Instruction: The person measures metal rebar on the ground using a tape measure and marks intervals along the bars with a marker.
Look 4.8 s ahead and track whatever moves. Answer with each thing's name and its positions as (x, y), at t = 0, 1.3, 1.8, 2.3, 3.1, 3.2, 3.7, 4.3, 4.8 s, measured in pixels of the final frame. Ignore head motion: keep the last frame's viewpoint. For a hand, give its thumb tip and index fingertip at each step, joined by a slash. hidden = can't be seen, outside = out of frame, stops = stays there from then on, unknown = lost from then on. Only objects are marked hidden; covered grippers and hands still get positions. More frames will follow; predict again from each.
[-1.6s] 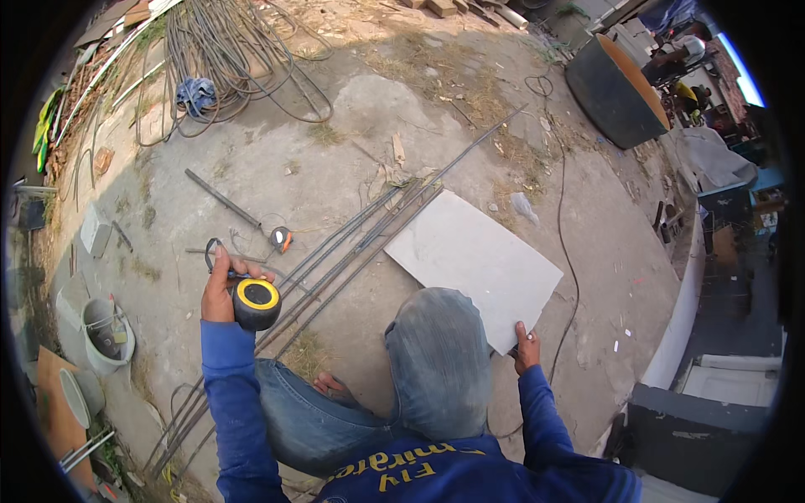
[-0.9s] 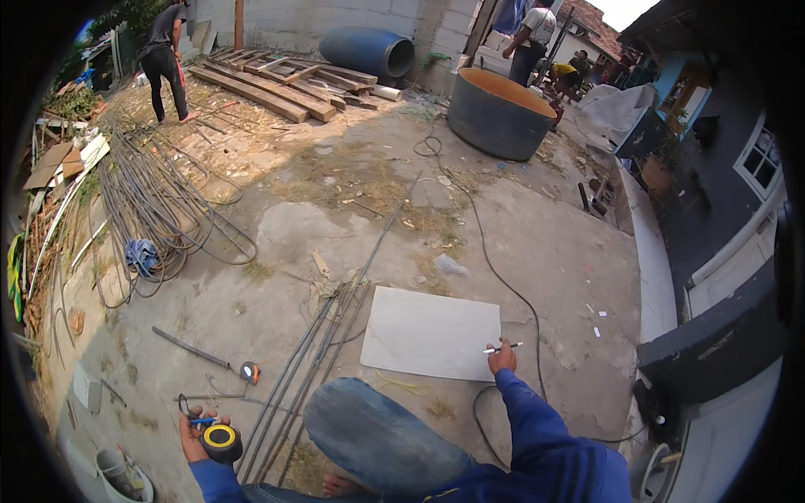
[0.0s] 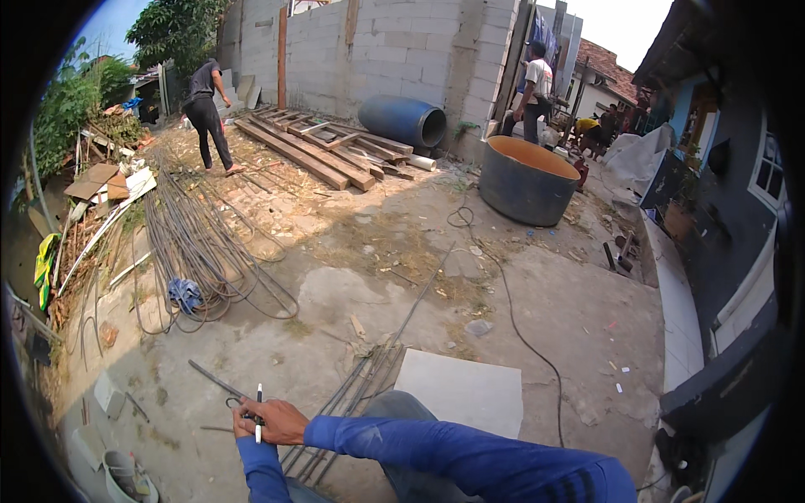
yellow and black tape measure: (249, 419) (255, 409) (258, 414) (367, 357) (407, 413) (400, 420) (361, 421) (376, 406) (373, 397)
black and white marker: (259, 412) (258, 395) (257, 402) (379, 342) (374, 386) (374, 390) (371, 411) (383, 393) (392, 380)
left hand: (237, 409)/(248, 403) (234, 406)/(252, 411) (241, 408)/(257, 419) (203, 497)/(212, 496) outside outside outside outside outside
right hand: (244, 421)/(243, 406) (255, 417)/(248, 392) (259, 426)/(250, 404) (375, 377)/(374, 367) (420, 404)/(418, 403) (426, 383)/(424, 382) (372, 416)/(372, 414) (396, 388)/(392, 384) (389, 382)/(386, 381)

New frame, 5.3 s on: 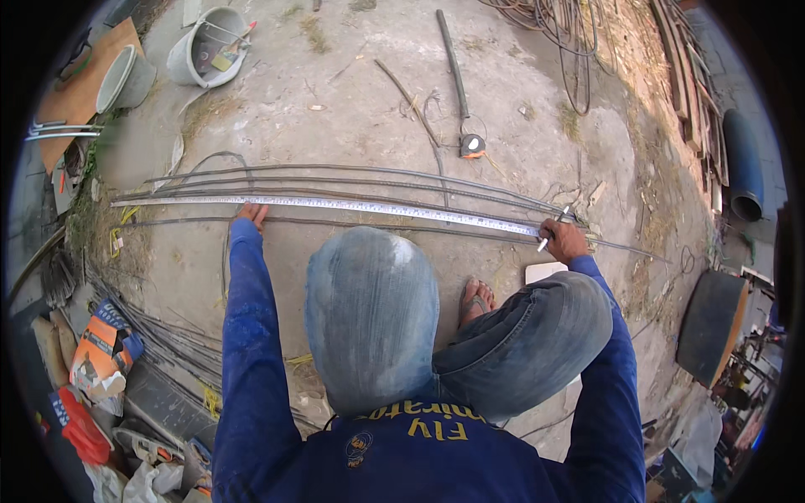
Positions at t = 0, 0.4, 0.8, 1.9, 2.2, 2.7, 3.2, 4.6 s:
yellow and black tape measure: (553, 234) (538, 220) (542, 224) (565, 251) (557, 251) (569, 241) (570, 255) (576, 240)
black and white marker: (553, 229) (535, 216) (539, 222) (561, 246) (555, 245) (565, 237) hidden (579, 237)
left hand: (243, 203)/(246, 202) (279, 237)/(278, 232) (373, 290)/(365, 278) (364, 134)/(356, 138) (401, 187)/(388, 186) (366, 160)/(362, 170) (286, 214)/(282, 220) (292, 184)/(294, 190)
right hand: (544, 233)/(545, 230) (528, 216)/(529, 212) (532, 220)/(536, 217) (558, 249)/(558, 243) (551, 251)/(552, 246) (564, 242)/(561, 238) (566, 256)/(564, 254) (570, 239)/(570, 238)

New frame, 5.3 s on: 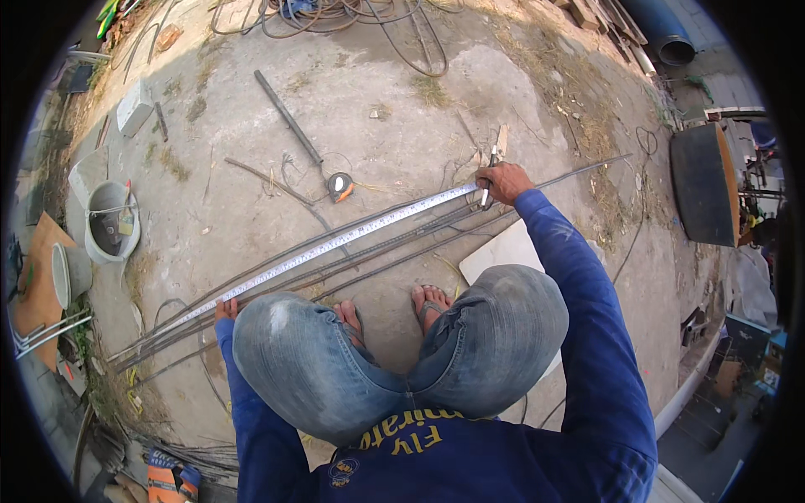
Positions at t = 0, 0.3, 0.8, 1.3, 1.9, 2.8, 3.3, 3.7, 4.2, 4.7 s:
yellow and black tape measure: (492, 181) (480, 185) (466, 184) (471, 185) (471, 187) (472, 185) (469, 183) (461, 183) (470, 186) (457, 182)
black and white marker: (489, 176) (477, 180) (461, 180) (463, 182) (462, 179) stops
left hand: (217, 301)/(221, 299) (227, 304)/(227, 303) (250, 266)/(248, 267) (264, 162)/(258, 156) (342, 181)/(338, 173) (345, 197)/(342, 189) (348, 213)/(343, 203) (348, 230)/(341, 226) (336, 202)/(328, 197) (332, 223)/(324, 218)
right hand: (486, 182)/(483, 180) (477, 188)/(474, 186) (461, 183)/(459, 184) (463, 185)/(461, 184) (460, 189)/(457, 186) (454, 187)/(453, 181) stops

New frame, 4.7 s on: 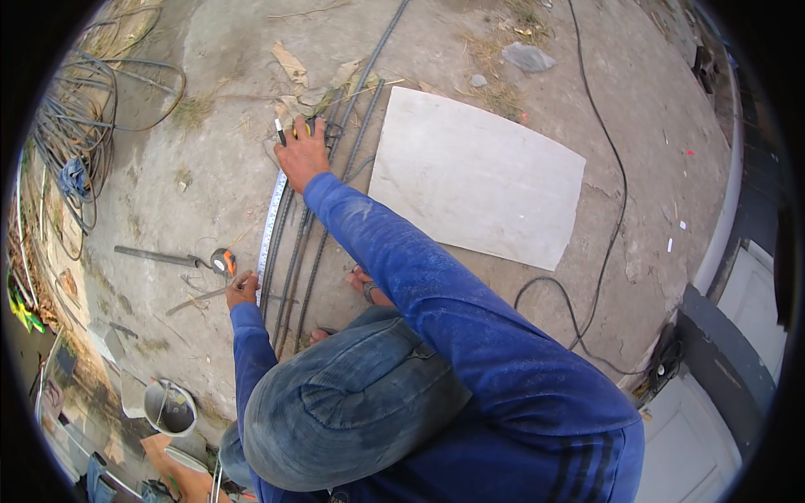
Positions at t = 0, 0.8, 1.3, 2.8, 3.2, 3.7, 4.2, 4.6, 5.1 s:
yellow and black tape measure: (301, 132) (305, 131) (312, 133) (307, 124) (311, 129) (317, 109) (318, 110) (323, 101) (330, 105)
black and white marker: (282, 137) (285, 136) (293, 136) (299, 135) (298, 133) (311, 110) (312, 109) (313, 96) (391, 168)
left hand: (254, 273)/(249, 271) (257, 268)/(253, 266) (264, 265)/(256, 262) (268, 258)/(264, 257) (264, 259)/(261, 261) (268, 257)/(266, 259) stops
right hand: (288, 155)/(284, 149) (291, 153)/(287, 148) (297, 149)/(291, 146) (295, 145)/(295, 132) (299, 145)/(293, 136) (308, 123)/(309, 112) (308, 130)/(309, 109) (301, 116)/(301, 91) (383, 156)/(386, 179)

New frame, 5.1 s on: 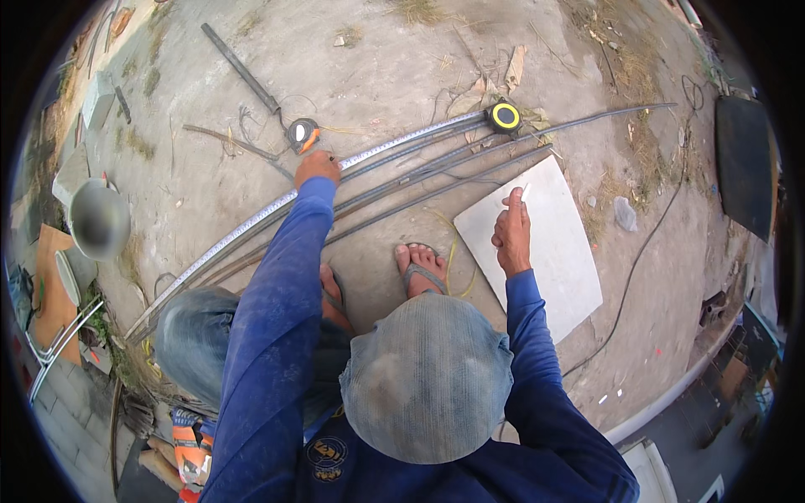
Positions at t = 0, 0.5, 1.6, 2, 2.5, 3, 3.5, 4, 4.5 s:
black and white marker: (517, 204) (445, 233) (443, 242) (450, 255) (428, 269) (425, 269) (426, 268) (458, 218) (480, 149)
small white marker cap: (526, 190) (437, 221) (430, 225) stops
right hand: (524, 193)/(503, 206) (440, 230)/(441, 230) (428, 241)/(443, 244) (444, 254)/(436, 249) (409, 257)/(408, 259) (408, 255)/(400, 259) (407, 258)/(401, 258) (436, 209)/(434, 208) (462, 141)/(464, 135)

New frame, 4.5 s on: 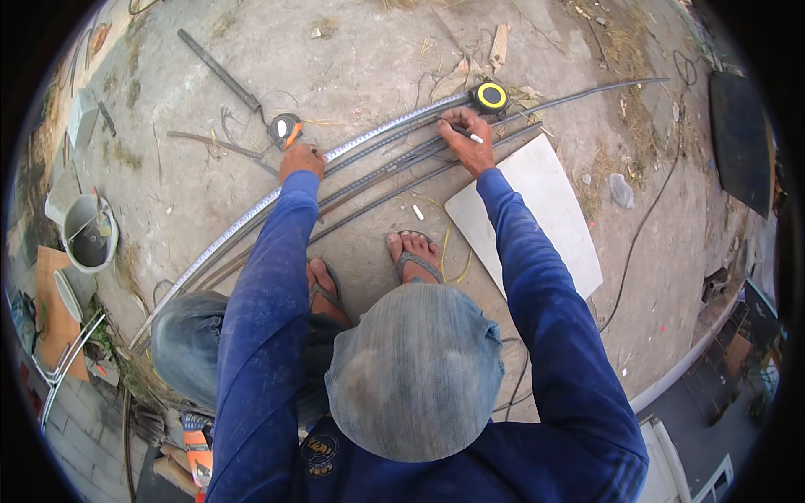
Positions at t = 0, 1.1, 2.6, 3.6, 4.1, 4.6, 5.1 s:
yellow and black tape measure: (489, 97) (490, 97) hidden (487, 94) (486, 94) (485, 95) (473, 92)
black and white marker: (463, 131) (458, 120) (462, 122) (459, 106) (468, 105) (465, 113) (475, 101)
right hand: (443, 124)/(445, 118) (438, 118)/(439, 112) (440, 120)/(440, 114) (437, 110)/(438, 104) (442, 109)/(445, 106) (441, 114)/(443, 110) (449, 90)/(449, 82)

